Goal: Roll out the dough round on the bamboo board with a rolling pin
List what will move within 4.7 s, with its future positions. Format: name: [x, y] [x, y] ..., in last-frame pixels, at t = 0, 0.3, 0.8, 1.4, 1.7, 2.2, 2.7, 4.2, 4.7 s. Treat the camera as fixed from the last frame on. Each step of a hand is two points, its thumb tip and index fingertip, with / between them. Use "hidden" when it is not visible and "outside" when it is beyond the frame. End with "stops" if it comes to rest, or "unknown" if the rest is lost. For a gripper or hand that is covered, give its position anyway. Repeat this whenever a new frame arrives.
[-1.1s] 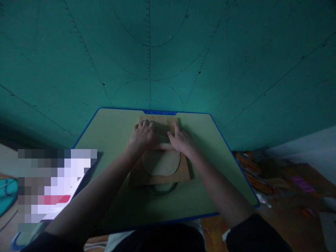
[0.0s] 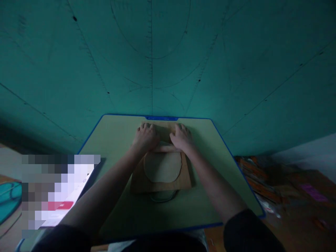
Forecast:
wooden rolling pin: [161, 148] [161, 151] [158, 163] [159, 151] [160, 147] [160, 147] [160, 153] [156, 185] [157, 168]
left hand: [156, 133]/[153, 129] [159, 136]/[155, 131] [155, 155]/[152, 140] [159, 138]/[157, 133] [157, 129]/[155, 127] [159, 126]/[155, 123] [159, 131]/[154, 127] [155, 179]/[153, 165] [158, 153]/[155, 147]
right hand: [172, 133]/[174, 126] [171, 138]/[174, 128] [171, 156]/[170, 144] [170, 134]/[172, 128] [169, 128]/[170, 125] [166, 128]/[167, 123] [166, 132]/[168, 125] [166, 180]/[167, 161] [171, 153]/[168, 142]

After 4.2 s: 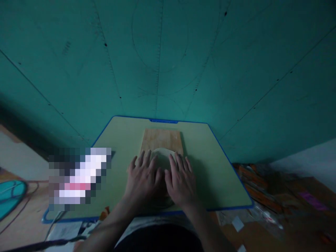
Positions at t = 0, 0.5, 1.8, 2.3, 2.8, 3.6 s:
wooden rolling pin: [159, 175] [159, 161] [162, 150] [160, 162] [161, 175] [158, 181]
left hand: [158, 169]/[156, 158] [160, 149]/[158, 144] [163, 131]/[161, 131] [162, 151]/[161, 144] [159, 177]/[161, 162] [155, 194]/[159, 171]
right hand: [167, 170]/[168, 155] [171, 149]/[169, 140] [178, 132]/[176, 133] [175, 152]/[175, 146] [176, 177]/[174, 161] [175, 193]/[171, 173]

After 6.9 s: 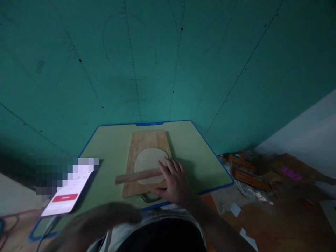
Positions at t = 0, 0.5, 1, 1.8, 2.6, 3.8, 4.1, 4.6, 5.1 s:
wooden rolling pin: [144, 174] [147, 171] [149, 160] [149, 166] [150, 161] [150, 164] [149, 166] [150, 162] [150, 166]
right hand: [151, 192]/[157, 162] [160, 162]/[161, 147] [166, 143]/[164, 137] [168, 155]/[165, 146] [166, 149]/[165, 139] [171, 154]/[169, 152] [171, 155]/[171, 154] stops

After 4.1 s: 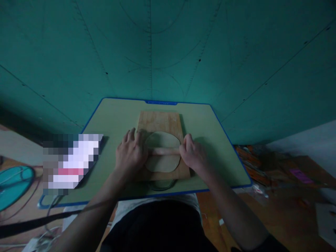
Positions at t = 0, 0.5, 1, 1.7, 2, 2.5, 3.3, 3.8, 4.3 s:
wooden rolling pin: [158, 151] [159, 146] [159, 151] [159, 151] [159, 151] [162, 149] [162, 153] [161, 143] [161, 148]
left hand: [143, 140]/[144, 131] [143, 138]/[145, 132] [143, 140]/[145, 133] [143, 141]/[145, 137] [143, 142]/[146, 141] [136, 139]/[132, 146] [134, 150]/[130, 156] [129, 140]/[130, 142] [133, 148]/[131, 152]
right hand: [183, 142]/[183, 141] [184, 140]/[182, 140] [184, 143]/[182, 141] [184, 144]/[182, 142] [184, 144]/[181, 144] [184, 139]/[181, 141] [186, 147]/[187, 155] [190, 142]/[187, 141] [188, 145]/[187, 149]

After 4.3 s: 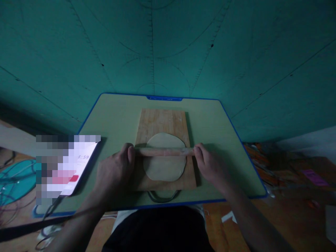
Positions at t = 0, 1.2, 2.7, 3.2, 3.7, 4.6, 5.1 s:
left hand: [132, 152]/[131, 156] [167, 157]/[164, 140] [160, 177]/[162, 157] [159, 175]/[162, 157] [160, 176]/[162, 157] [159, 176]/[162, 156] [161, 160]/[163, 143]
right hand: [194, 149]/[193, 152] [171, 153]/[166, 137] [168, 177]/[166, 155] [169, 177]/[166, 155] [168, 177]/[166, 155] [167, 176]/[166, 155] [170, 159]/[166, 142]

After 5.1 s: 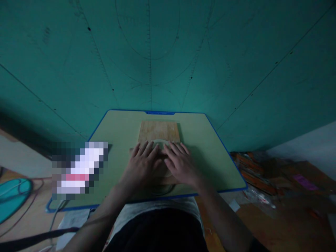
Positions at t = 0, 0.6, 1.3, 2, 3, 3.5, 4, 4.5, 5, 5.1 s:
wooden rolling pin: [160, 150] [160, 154] [159, 158] [159, 157] [161, 159] [161, 153] [161, 159] [161, 166] [162, 151] [161, 155]
left hand: [159, 160]/[160, 147] [157, 167]/[158, 152] [159, 175]/[157, 155] [156, 177]/[157, 157] [161, 148]/[158, 146] [160, 141]/[155, 139] [163, 148]/[160, 143] [165, 159]/[163, 151] unknown
right hand: [166, 160]/[162, 146] [169, 168]/[165, 149] [167, 174]/[166, 155] [172, 173]/[165, 158] [168, 151]/[167, 144] [168, 144]/[169, 136] [169, 160]/[170, 146] [171, 174]/[171, 157] [164, 144]/[167, 137] [165, 147]/[167, 141]

